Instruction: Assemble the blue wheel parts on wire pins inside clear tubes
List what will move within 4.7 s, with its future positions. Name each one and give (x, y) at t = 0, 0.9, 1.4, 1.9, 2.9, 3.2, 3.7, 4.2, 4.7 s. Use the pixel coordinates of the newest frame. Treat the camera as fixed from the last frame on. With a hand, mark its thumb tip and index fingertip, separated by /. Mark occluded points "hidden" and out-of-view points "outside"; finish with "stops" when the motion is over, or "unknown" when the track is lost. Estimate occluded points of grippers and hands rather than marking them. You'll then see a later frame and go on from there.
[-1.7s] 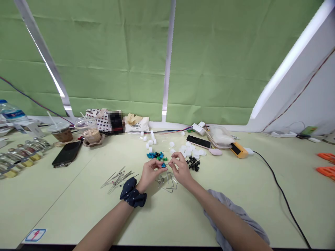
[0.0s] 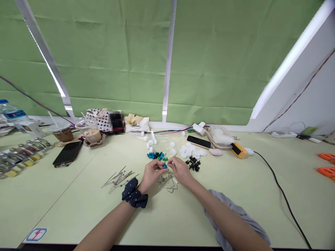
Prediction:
blue wheel part: (165, 167) (164, 166) (165, 167) (164, 166) (163, 168) (162, 165) (137, 155) (141, 156) (150, 156)
metal wire pin: (168, 163) (168, 163) (168, 164) (168, 162) (167, 167) (165, 166) (133, 149) (137, 150) (148, 155)
left hand: (168, 170)/(164, 167) (167, 169)/(162, 166) (169, 171)/(163, 168) (168, 170)/(163, 167) (166, 169)/(166, 168) (164, 167)/(163, 164) (141, 156)/(138, 154) (144, 158)/(142, 156) (151, 158)/(150, 156)

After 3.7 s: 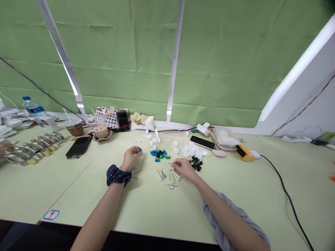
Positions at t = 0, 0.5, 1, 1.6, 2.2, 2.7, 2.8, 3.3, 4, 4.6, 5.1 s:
blue wheel part: (141, 151) (144, 152) (153, 153) (158, 156) (166, 162) stops
metal wire pin: (138, 145) (141, 147) (151, 151) (155, 157) (162, 162) stops
left hand: (144, 152)/(142, 151) (147, 154)/(145, 152) (153, 154)/(153, 153) (157, 155)/(158, 154) (164, 164)/(164, 160) stops
right hand: (172, 165)/(173, 168) (172, 166)/(173, 169) (174, 168)/(174, 169) (190, 161)/(191, 161) (169, 166)/(172, 164) (169, 165)/(170, 162) (169, 165)/(170, 162) (171, 161)/(170, 160) stops

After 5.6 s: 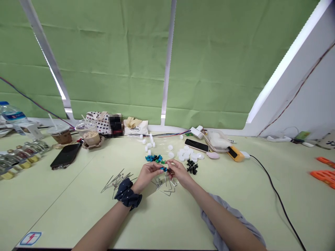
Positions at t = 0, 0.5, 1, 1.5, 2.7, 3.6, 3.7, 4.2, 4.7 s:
blue wheel part: (164, 169) (161, 164) (160, 164) (160, 165) (159, 164) (159, 164) (159, 164) (159, 164) (159, 167)
small black plastic part: (167, 170) (165, 165) (164, 164) (164, 165) (163, 164) hidden hidden hidden hidden
left hand: (163, 171)/(161, 168) (160, 168)/(158, 165) (159, 167)/(158, 165) (159, 167)/(158, 165) (158, 166)/(157, 163) (157, 165)/(157, 162) (157, 165)/(157, 162) (157, 165)/(157, 162) (162, 169)/(161, 168)
right hand: (168, 163)/(166, 164) (168, 163)/(166, 171) (167, 166)/(163, 165) (167, 166)/(162, 163) (167, 168)/(163, 163) (166, 171)/(161, 168) (167, 170)/(162, 166) (166, 170)/(161, 167) (165, 169)/(164, 164)

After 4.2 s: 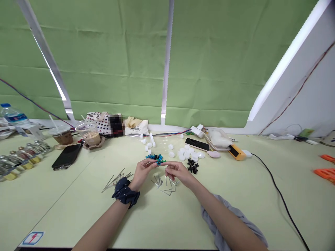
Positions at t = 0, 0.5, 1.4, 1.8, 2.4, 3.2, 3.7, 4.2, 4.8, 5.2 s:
blue wheel part: (159, 163) (159, 167) (165, 167) (169, 166) (177, 153) (169, 158) (168, 159) (162, 158) (161, 158) (156, 158)
metal wire pin: (159, 164) (161, 167) (168, 165) (173, 162) (181, 153) (174, 156) (173, 156) (167, 156) (167, 155) (161, 155)
clear tube with white end: hidden hidden hidden hidden (150, 150) (159, 160) (161, 161) (160, 158) (160, 158) (156, 157)
white plastic cap: hidden hidden hidden hidden hidden hidden hidden (192, 153) (191, 152) (181, 164)
left hand: (156, 164)/(157, 162) (162, 168)/(161, 167) (165, 170)/(166, 162) (156, 155)/(157, 151) (152, 152)/(152, 150) (156, 163)/(155, 160) (157, 164)/(156, 161) (154, 162)/(153, 160) (154, 163)/(153, 160) (151, 161)/(150, 158)
right hand: (166, 170)/(161, 166) (165, 169)/(163, 163) (172, 160)/(170, 160) (177, 156)/(174, 157) (192, 150)/(186, 149) (185, 151)/(181, 154) (182, 152)/(179, 155) (190, 153)/(189, 150) (189, 154)/(189, 148) (179, 167)/(176, 168)

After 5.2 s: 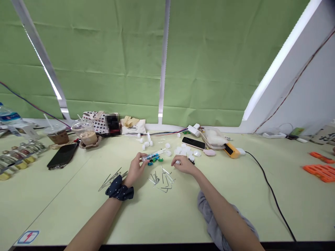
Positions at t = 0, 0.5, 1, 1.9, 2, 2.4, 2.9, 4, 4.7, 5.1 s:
blue wheel part: (152, 156) (151, 157) (154, 157) (160, 165) (160, 165) (159, 161) (163, 163) (163, 168) (162, 167) (131, 149)
metal wire pin: (158, 153) (156, 153) (160, 154) (167, 165) (167, 165) (166, 158) (168, 161) (169, 166) (167, 166) (136, 148)
clear tube with white end: (153, 155) (151, 156) (154, 157) (159, 165) (160, 165) (159, 160) (162, 163) (162, 168) (161, 167) (132, 149)
white plastic cap: (177, 162) (174, 170) (183, 155) (181, 159) (180, 159) (177, 157) (175, 160) (178, 161) (176, 160) (142, 145)
left hand: (148, 160)/(147, 157) (147, 160)/(145, 158) (149, 161)/(148, 159) (153, 167)/(153, 164) (153, 167)/(153, 165) (153, 165)/(152, 163) (156, 167)/(155, 164) (162, 172)/(159, 166) (160, 170)/(160, 162) (131, 152)/(131, 148)
right hand: (175, 165)/(172, 166) (171, 175)/(171, 175) (177, 155)/(177, 158) (176, 161)/(177, 164) (175, 161)/(176, 163) (179, 151)/(177, 151) (175, 152)/(171, 157) (170, 158)/(172, 161) (170, 157)/(170, 158) (168, 160)/(167, 160)

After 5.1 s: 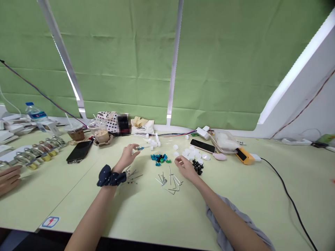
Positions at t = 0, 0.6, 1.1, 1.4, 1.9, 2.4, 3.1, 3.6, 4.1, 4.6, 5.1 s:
blue wheel part: (140, 149) (133, 147) stops
metal wire pin: (145, 147) (137, 145) stops
clear tube with white end: (141, 148) (134, 146) stops
white plastic cap: (150, 144) (144, 142) stops
left hand: (140, 151)/(140, 147) (132, 146)/(129, 142) (153, 163)/(153, 158) (149, 155)/(148, 156) (161, 163)/(162, 160) (140, 165)/(141, 162) (136, 165)/(137, 164) (139, 168)/(138, 166) (144, 164)/(142, 163) (160, 166)/(161, 163) (162, 173)/(163, 174)
right hand: (176, 161)/(175, 161) (173, 169)/(173, 169) (173, 169)/(173, 168) (173, 169)/(173, 168) (174, 168)/(173, 168) (172, 172)/(173, 172) (171, 171)/(170, 173) (187, 159)/(185, 158) (176, 164)/(170, 158) (172, 167)/(169, 166) (174, 167)/(172, 168)

